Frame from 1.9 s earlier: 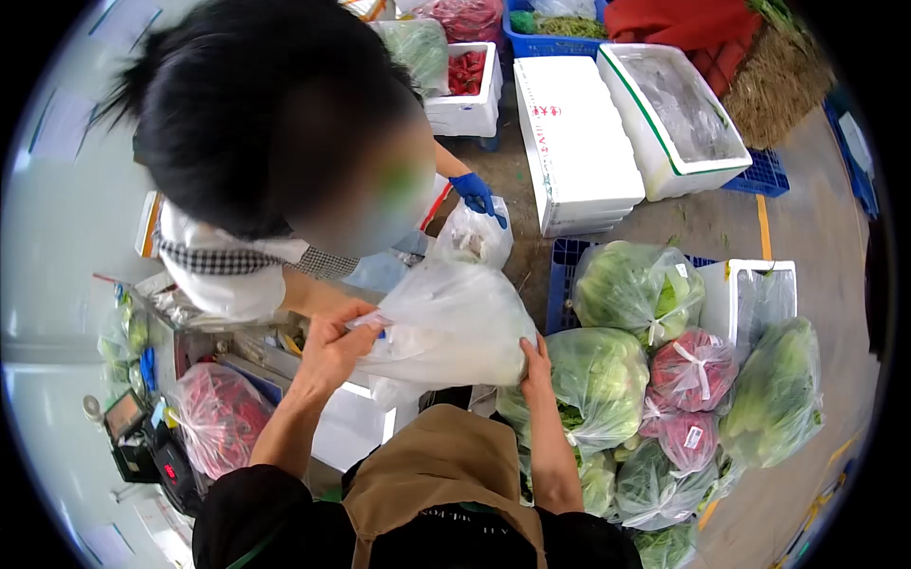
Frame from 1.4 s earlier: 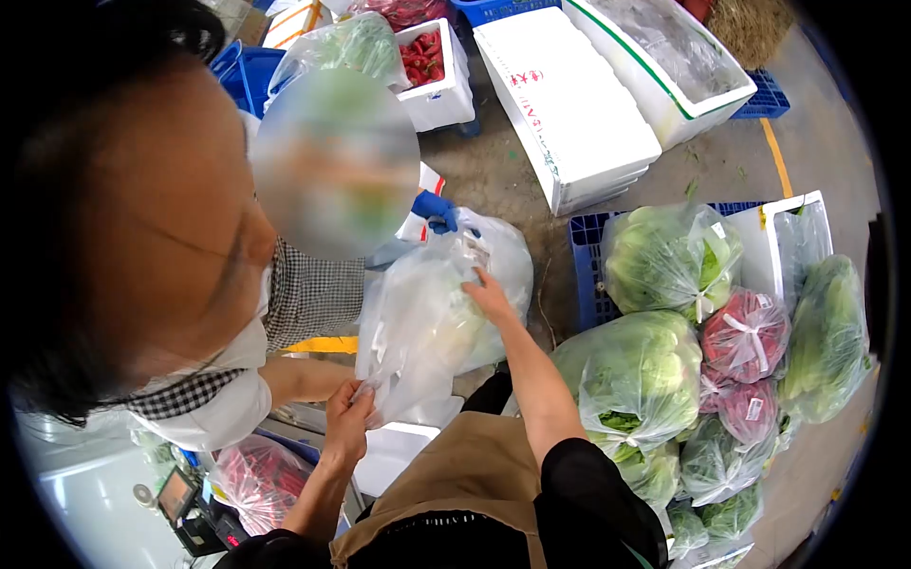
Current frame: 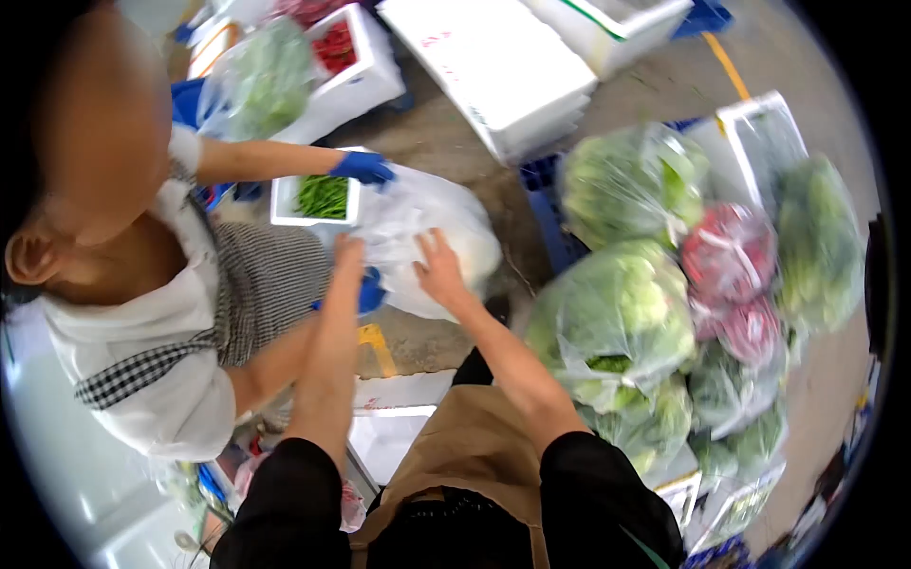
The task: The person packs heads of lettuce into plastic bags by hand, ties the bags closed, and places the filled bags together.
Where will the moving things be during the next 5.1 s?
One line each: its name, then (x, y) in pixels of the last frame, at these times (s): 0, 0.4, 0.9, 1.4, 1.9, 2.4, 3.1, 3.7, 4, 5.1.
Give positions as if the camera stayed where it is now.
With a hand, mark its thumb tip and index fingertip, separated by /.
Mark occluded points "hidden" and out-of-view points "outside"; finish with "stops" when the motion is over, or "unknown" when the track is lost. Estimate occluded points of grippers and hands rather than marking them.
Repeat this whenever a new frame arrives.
filled white plastic bag: (424, 242) (419, 146) stops
left hand: (359, 237)/(349, 233) (470, 253)/(462, 219) (539, 453)/(546, 434) (552, 403)/(551, 392) (558, 495)/(558, 483) (563, 567)/(565, 562) outside outside outside outside
right hand: (418, 261)/(420, 237) (555, 406)/(556, 396) (573, 455)/(575, 446) (463, 530)/(451, 524) (458, 541)/(452, 534) outside outside (452, 566)/(452, 564) outside outside

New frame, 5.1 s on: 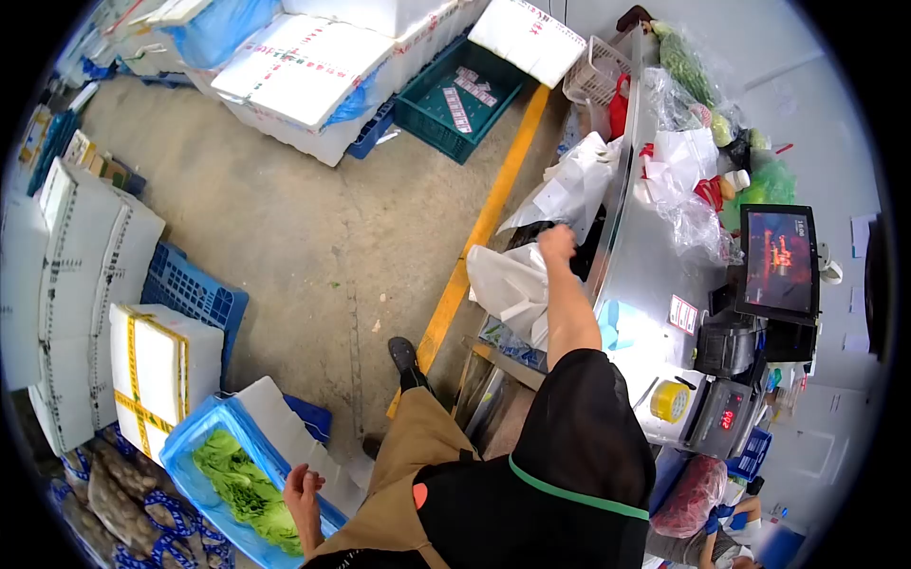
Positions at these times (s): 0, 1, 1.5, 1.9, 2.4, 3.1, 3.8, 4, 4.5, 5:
large translucent plastic bag: hidden (512, 275) (506, 267) (504, 270) (515, 241) (400, 337) (377, 542) (401, 536) (528, 560) outside
left hand: (308, 474)/(307, 467) (448, 299)/(442, 299) (489, 272)/(489, 264) (501, 282)/(501, 280) (508, 230)/(510, 228) (426, 344)/(455, 360) (406, 538)/(420, 537) (409, 557)/(423, 557) outside (692, 458)/(700, 452)
right hand: (550, 232)/(563, 232) (529, 273)/(536, 263) (531, 252)/(546, 238) (432, 326)/(441, 319) (469, 283)/(476, 300) (372, 338)/(370, 343) (355, 552)/(350, 552) (387, 558)/(385, 556) outside outside

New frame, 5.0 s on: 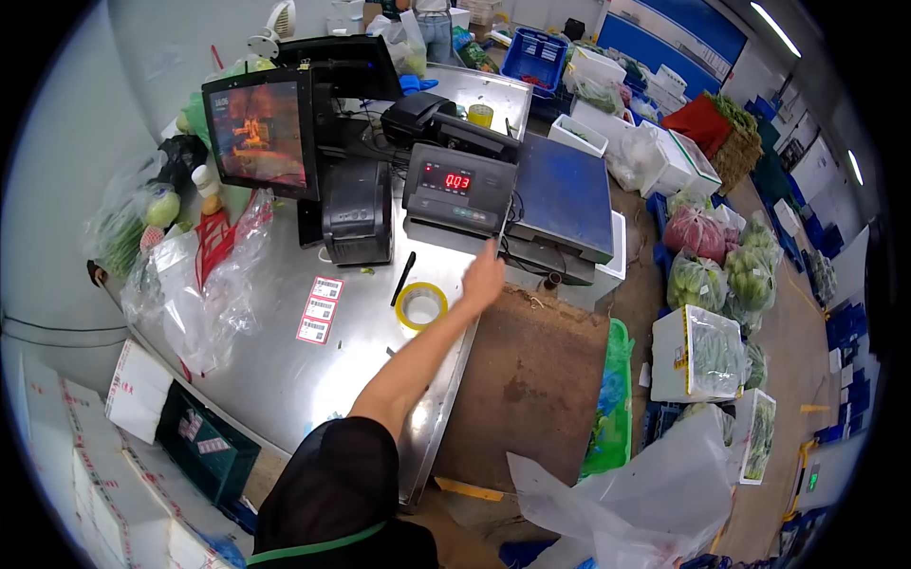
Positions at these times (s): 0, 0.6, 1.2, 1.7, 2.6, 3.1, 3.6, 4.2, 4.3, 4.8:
large translucent plastic bag: (641, 505) (619, 510) (620, 502) (602, 441) (581, 425) (568, 404) (535, 415) stops
left hand: (500, 260)/(494, 241) (489, 236)/(480, 218) (488, 229)/(476, 215) (615, 416)/(612, 418) (587, 428)/(570, 443) (526, 366)/(521, 351) (520, 344)/(530, 325) (491, 415)/(505, 410) (506, 417)/(515, 414) (601, 568)/(609, 562)
right hand: (673, 534)/(675, 519) (669, 508)/(668, 496) (669, 508)/(668, 495) (645, 456)/(649, 445) (630, 418)/(633, 413) (536, 432)/(545, 404) (518, 504)/(507, 497) (538, 458)/(540, 446) (547, 462)/(554, 449) outside

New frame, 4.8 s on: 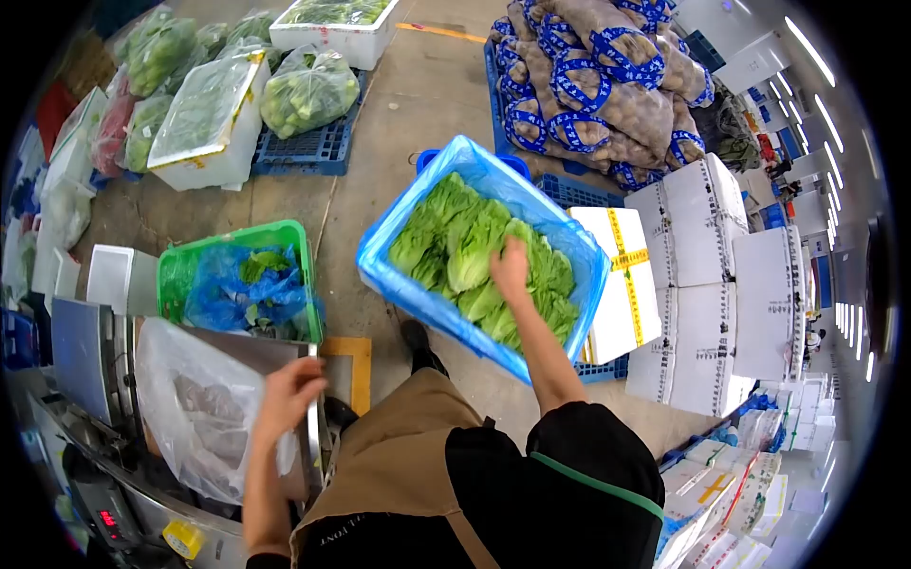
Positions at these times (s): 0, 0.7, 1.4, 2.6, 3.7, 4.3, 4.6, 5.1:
large translucent plastic bag: (211, 410) (211, 410) (211, 410) (180, 431) (220, 409) (200, 423) stops
head of green lettuce: (477, 249) (483, 243) (502, 236) (212, 411) (179, 419) (171, 405) stops
head of green lettuce: (521, 252) (537, 221) (561, 229) (177, 411) (167, 398) (173, 386) stops
left hand: (321, 384)/(317, 363) (483, 273)/(454, 260) (521, 204)/(513, 170) (120, 465)/(110, 466) (157, 449)/(153, 462) (165, 454)/(169, 452) (280, 346)/(280, 338) (418, 234)/(415, 232)
right hand: (493, 252)/(506, 237) (516, 231)/(533, 227) (572, 232)/(533, 204) (164, 400)/(173, 399) (172, 418)/(154, 392) (192, 455)/(182, 448) (397, 273)/(384, 254) (427, 246)/(417, 230)

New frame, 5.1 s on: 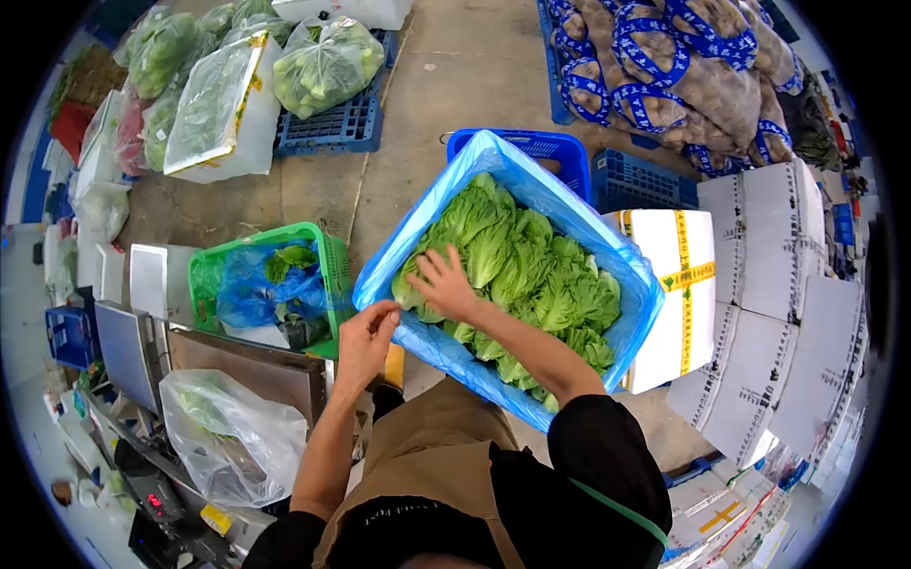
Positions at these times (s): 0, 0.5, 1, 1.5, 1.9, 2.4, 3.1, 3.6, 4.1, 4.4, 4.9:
large translucent plastic bag: (231, 434) (231, 434) (231, 434) (231, 434) (224, 430) (204, 432) (241, 423) (227, 439) stops
head of green lettuce: (419, 284) (439, 275) (449, 289) (421, 269) (211, 445) (209, 430) (202, 454) (216, 453) stops
head of green lettuce: (488, 252) (488, 252) (488, 252) (488, 252) (488, 252) (488, 252) (488, 252) (488, 252) (489, 249) (490, 244) (509, 226)
left hand: (394, 315)/(394, 307) (423, 302)/(415, 301) (416, 282)/(417, 284) (209, 482)/(184, 472) (165, 483)/(162, 481) (150, 484)/(149, 482) (179, 475)/(173, 477) (340, 384)/(344, 368) (481, 275)/(476, 284) (484, 263)/(481, 273) (493, 222)/(492, 247)
right hand: (428, 294)/(414, 278) (452, 286)/(418, 272) (467, 301)/(425, 298) (434, 301)/(406, 252) (190, 460)/(188, 447) (208, 456)/(196, 430) (207, 466)/(192, 459) (443, 325)/(448, 309) (502, 305)/(513, 271) (500, 303)/(508, 267) (552, 255)/(575, 263)

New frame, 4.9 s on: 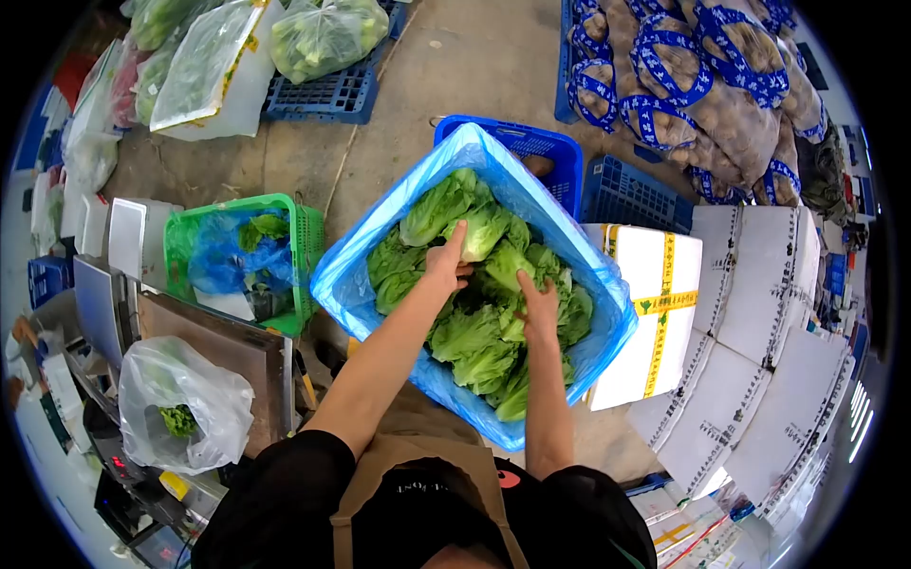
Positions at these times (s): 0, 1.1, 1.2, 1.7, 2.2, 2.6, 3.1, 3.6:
large translucent plastic bag: (185, 405) (185, 405) (185, 405) (185, 405) (195, 426) (202, 419) (208, 416) (185, 430)
head of green lettuce: (481, 230) (326, 292) (215, 333) (179, 405) (203, 408) (225, 411) (224, 413) (218, 413)
head of green lettuce: (512, 269) (507, 253) (404, 228) (138, 415) (192, 396) (225, 380) (222, 388) (214, 396)
left hand: (464, 225)/(461, 250) (360, 364)/(334, 320) (264, 393)/(237, 353) (229, 405)/(219, 391) (254, 439)/(252, 425) (262, 425)/(261, 411) (225, 406)/(227, 400) (227, 414)/(211, 418)
right hand: (521, 270)/(547, 278) (517, 338)/(441, 273) (404, 326)/(348, 258) (139, 435)/(140, 426) (192, 420)/(191, 401) (247, 412)/(229, 385) (221, 393)/(225, 387) (217, 416)/(215, 409)

